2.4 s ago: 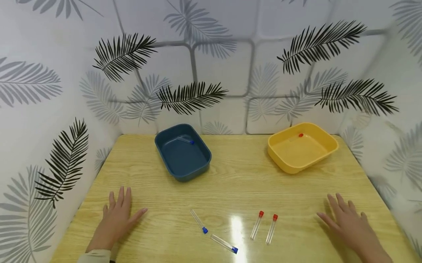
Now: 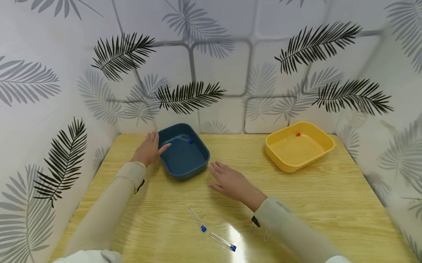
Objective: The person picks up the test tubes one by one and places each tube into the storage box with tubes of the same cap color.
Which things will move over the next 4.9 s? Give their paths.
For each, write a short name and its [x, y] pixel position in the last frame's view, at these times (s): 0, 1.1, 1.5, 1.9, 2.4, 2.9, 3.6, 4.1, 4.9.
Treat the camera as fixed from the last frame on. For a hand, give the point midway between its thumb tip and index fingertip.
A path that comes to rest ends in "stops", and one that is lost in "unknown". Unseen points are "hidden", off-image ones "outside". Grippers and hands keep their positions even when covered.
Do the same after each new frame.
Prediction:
dark blue storage box: [182, 151] [185, 152] [189, 153] [194, 155] [201, 158] [208, 161] [214, 166] [216, 167] [218, 169]
right hand: [210, 172] [202, 172] [206, 173] [210, 176] [215, 183] [220, 189] [225, 197] unknown

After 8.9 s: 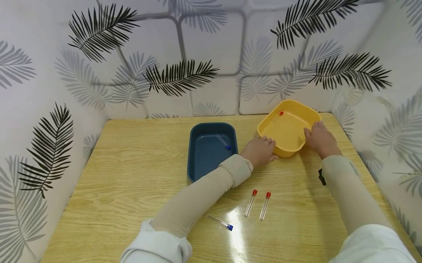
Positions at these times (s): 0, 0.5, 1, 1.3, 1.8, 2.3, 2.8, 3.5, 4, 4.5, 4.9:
yellow storage box: [289, 128] [284, 130] [280, 132] [278, 134] [275, 137] [272, 140] [270, 142] stops
left hand: [270, 150] [271, 152] [269, 159] [271, 163] [273, 166] [275, 171] [272, 174] [273, 173] [274, 175] [265, 159] [257, 156]
right hand: [304, 126] [298, 125] [290, 123] [285, 124] [278, 123] [274, 124] stops

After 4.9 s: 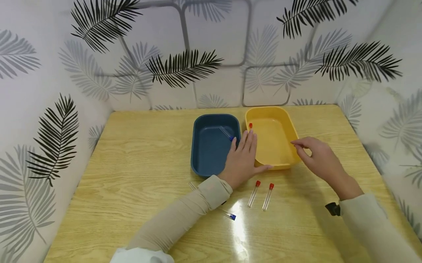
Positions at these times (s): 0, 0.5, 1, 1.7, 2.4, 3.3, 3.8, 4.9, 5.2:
red-capped test tube: [268, 197] [268, 197] [268, 200] [268, 200] [270, 201] [285, 183] [288, 162] [279, 140] [275, 136]
right hand: [288, 145] [269, 184] [265, 194] [264, 196] [267, 195] [279, 178] [283, 162] [273, 138] [269, 135]

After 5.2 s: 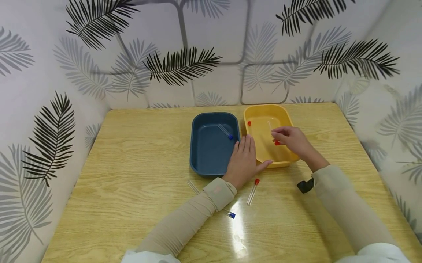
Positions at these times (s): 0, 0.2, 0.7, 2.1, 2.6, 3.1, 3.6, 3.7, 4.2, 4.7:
red-capped test tube: [274, 134] [271, 134] [269, 139] [268, 140] [255, 142] stops
right hand: [268, 133] [267, 133] [265, 137] [264, 139] [264, 138] [264, 138] [265, 137] [266, 134] [284, 141] [287, 159]

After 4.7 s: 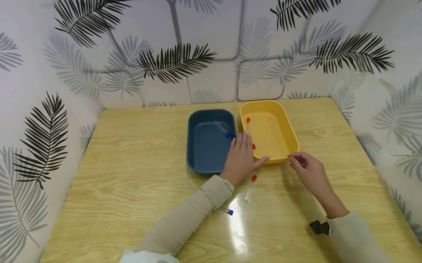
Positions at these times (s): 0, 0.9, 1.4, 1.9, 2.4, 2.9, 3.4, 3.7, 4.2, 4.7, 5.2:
red-capped test tube: [251, 188] [251, 188] [253, 189] [258, 194] [262, 195] [263, 195] [266, 195] [273, 188] [285, 174] [289, 160] [288, 146]
right hand: [283, 156] [253, 188] [250, 192] [253, 193] [256, 192] [260, 191] [264, 191] [268, 185] [278, 171] [283, 158] [282, 145]

